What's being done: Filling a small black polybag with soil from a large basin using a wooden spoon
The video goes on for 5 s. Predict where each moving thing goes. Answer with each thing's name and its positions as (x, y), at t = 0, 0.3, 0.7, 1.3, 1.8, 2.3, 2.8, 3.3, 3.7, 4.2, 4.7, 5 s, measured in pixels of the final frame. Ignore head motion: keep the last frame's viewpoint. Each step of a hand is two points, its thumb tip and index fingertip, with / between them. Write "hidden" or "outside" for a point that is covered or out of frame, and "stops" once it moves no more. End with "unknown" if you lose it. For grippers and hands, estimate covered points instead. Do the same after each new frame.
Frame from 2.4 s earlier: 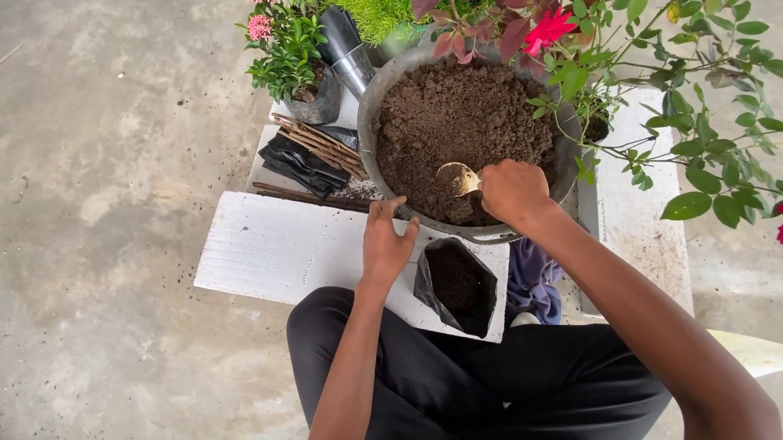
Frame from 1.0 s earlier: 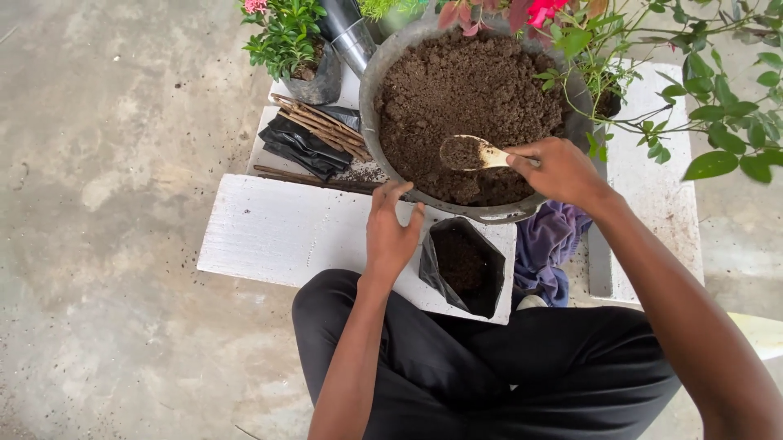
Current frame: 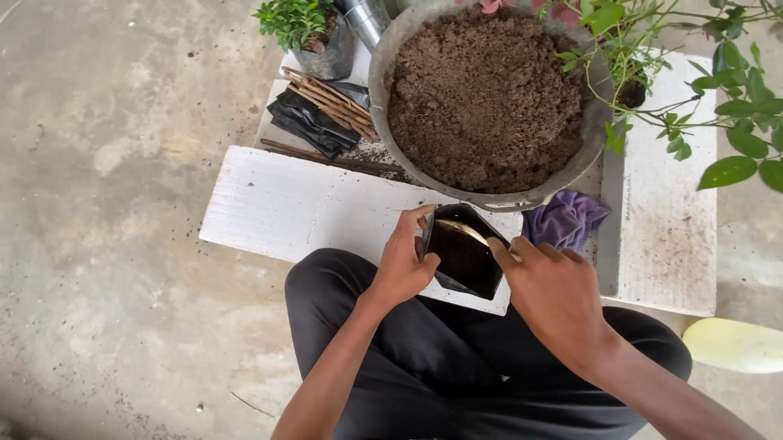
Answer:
wooden spoon: (475, 236) (475, 250) (469, 253) (472, 257) (467, 263) (471, 252) (474, 256) (474, 257) (477, 233) (487, 255) (497, 249) (534, 186)
left hand: (426, 257)/(432, 204) (425, 255)/(430, 203) (429, 251)/(434, 199) (428, 253)/(435, 204) (430, 251)/(438, 202) (427, 250)/(434, 203) (425, 249)/(431, 203) (424, 236)/(425, 204) (422, 238)/(432, 210) (424, 231)/(432, 205) (425, 229)/(430, 202) (426, 211)/(423, 182)
right hand: (522, 255)/(492, 246) (509, 262)/(494, 259) (497, 252)/(496, 264) (500, 267)/(494, 269) (495, 264)/(498, 278) (503, 255)/(508, 276) (494, 255)/(511, 278) (490, 255)/(509, 273) (497, 237)/(509, 257) (508, 252)/(521, 272) (526, 256)/(522, 253) (572, 210)/(584, 210)

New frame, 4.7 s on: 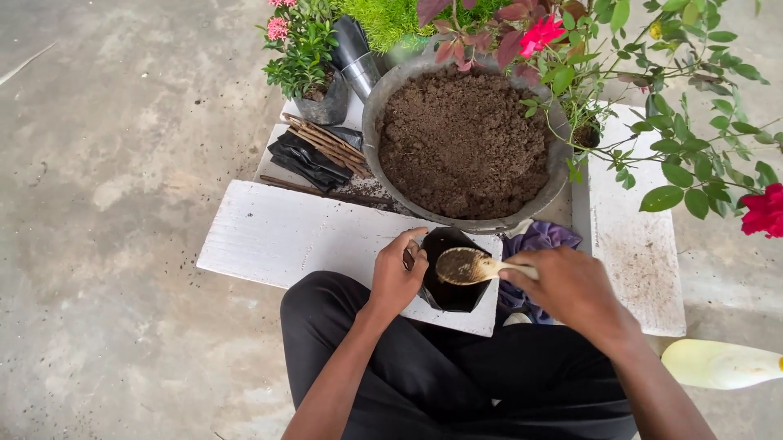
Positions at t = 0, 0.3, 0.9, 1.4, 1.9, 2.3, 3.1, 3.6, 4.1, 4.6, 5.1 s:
wooden spoon: (485, 268) (513, 213) (441, 190) (460, 175) (457, 179) (461, 181) (473, 175) (500, 210) (477, 241) (467, 271) (467, 267)
left hand: (420, 253)/(425, 229) (422, 234)/(418, 210) (406, 186)/(391, 163) (391, 189)/(361, 167) (392, 187)/(362, 165) (393, 187)/(362, 166) (395, 182)/(360, 166) (445, 249)/(432, 218) (426, 251)/(434, 227) stops
right hand: (510, 273)/(506, 272) (546, 232)/(556, 233) (463, 193)/(465, 198) (478, 188)/(479, 179) (468, 184)/(470, 180) (478, 189)/(474, 177) (492, 187)/(488, 173) (524, 223)/(519, 209) (507, 260)/(488, 255) (502, 278)/(489, 284) (495, 268)/(502, 292)

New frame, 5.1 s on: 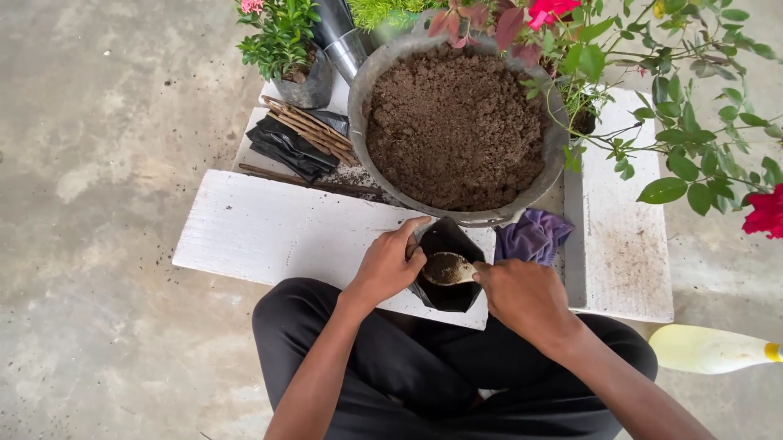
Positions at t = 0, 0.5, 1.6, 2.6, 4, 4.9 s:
wooden spoon: (462, 270) (474, 270) (487, 144) (468, 165) (463, 232) (454, 240)
left hand: (416, 251)/(428, 219) (422, 231)/(418, 213) (401, 180)/(378, 152) (403, 186)/(384, 159) (424, 253)/(405, 259) (417, 244)/(404, 254)
right hand: (492, 272)/(499, 297) (499, 276)/(497, 277) (493, 160)/(503, 164) (476, 174)/(487, 182) (498, 253)/(478, 244) (472, 243)/(482, 256)

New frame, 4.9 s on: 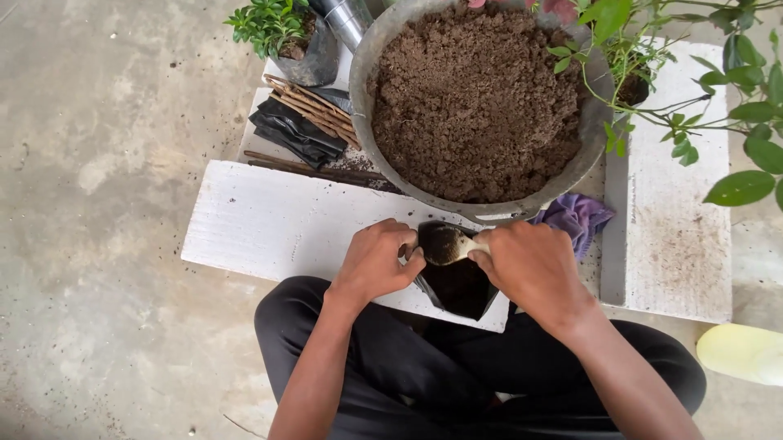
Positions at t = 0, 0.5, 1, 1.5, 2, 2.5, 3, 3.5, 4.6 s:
wooden spoon: (460, 246) (464, 243) (460, 239) (454, 252) (470, 254) (469, 260) (469, 258) (474, 274) (479, 295)
small open black polybag: (455, 273) (449, 271) (448, 268) (433, 283) (452, 264) (456, 272) (451, 262) (455, 275) (453, 280)
left hand: (417, 251)/(402, 263) (423, 229)/(407, 244) (411, 249)/(385, 239) (419, 233)/(403, 240) (414, 254)/(392, 261) (438, 269)/(421, 224) (428, 241)/(427, 226) (418, 258)/(420, 250) (411, 260)/(413, 256)
right hand: (481, 250)/(493, 264) (489, 252)/(481, 240) (485, 251)/(487, 245) (478, 263)/(485, 256) (490, 266)/(496, 263) (493, 268)/(494, 257) (497, 269)/(504, 261) (507, 286)/(516, 274) (524, 292)/(521, 305)

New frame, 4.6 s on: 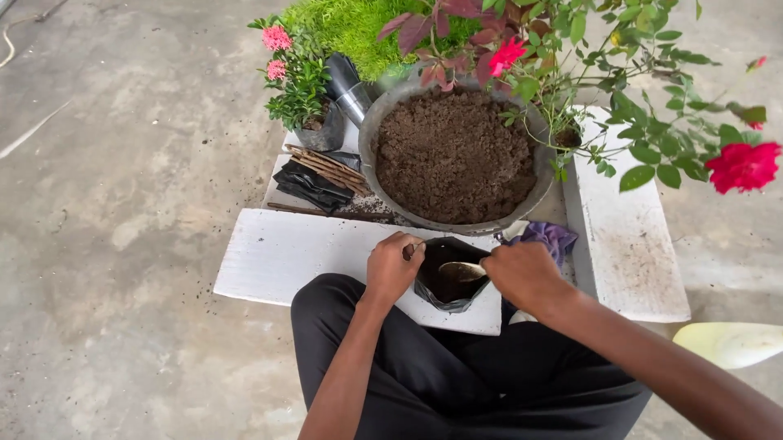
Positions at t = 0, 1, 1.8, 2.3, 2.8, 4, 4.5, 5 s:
wooden spoon: (472, 271) (458, 202) (450, 209) (457, 206) (478, 227) (468, 261) (496, 196) (480, 193)
small open black polybag: (451, 275) (446, 264) (445, 266) (445, 269) (444, 257) (443, 271) (442, 263) (442, 263)
left hand: (420, 247)/(421, 246) (403, 203)/(399, 200) (425, 236)/(417, 226) (415, 232)/(413, 225) (410, 254)/(409, 218) (410, 253)/(411, 219) (407, 223)/(400, 204) (399, 210)/(405, 199)
right hand: (505, 264)/(504, 275) (472, 205)/(475, 206) (467, 208)/(468, 203) (473, 206)/(470, 201) (502, 234)/(494, 221) (493, 253)/(493, 260) (517, 201)/(523, 209) (499, 194)/(509, 205)

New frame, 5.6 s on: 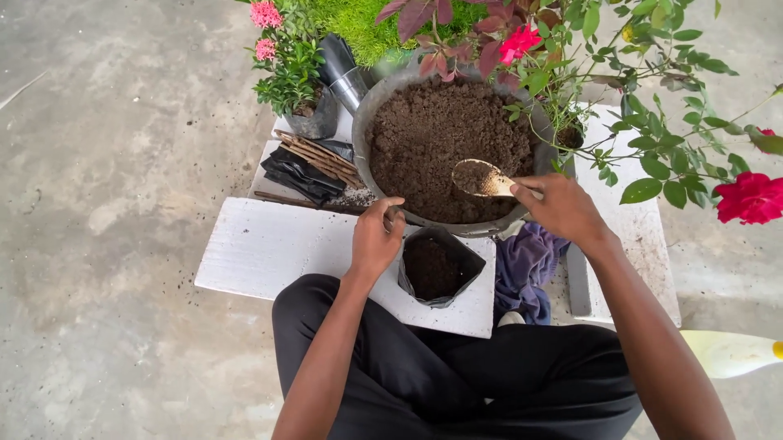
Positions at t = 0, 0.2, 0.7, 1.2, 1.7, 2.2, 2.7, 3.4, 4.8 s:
wooden spoon: (495, 183) (488, 208) (455, 246) (483, 200) (453, 197) (457, 189) (460, 189) (461, 188) (477, 189)
stack of black and gray plastic pots: (343, 72) (343, 72) (343, 72) (343, 72) (343, 72) (343, 72) (343, 72) (345, 70) (361, 101)
left hand: (398, 215)/(401, 200) (407, 219)/(411, 206) (417, 234)/(415, 222) (409, 230)/(410, 226) (397, 215)/(401, 211) (402, 209)/(393, 204) (407, 209)/(397, 205) (361, 102)/(348, 89) (422, 191)/(423, 170)
right hand: (524, 186)/(514, 180) (516, 217)/(505, 204) (491, 248)/(484, 262) (506, 211)/(505, 211) (468, 201)/(468, 196) (471, 200)/(473, 190) (476, 200)/(476, 190) (479, 200)/(478, 193) (494, 203)/(491, 190)

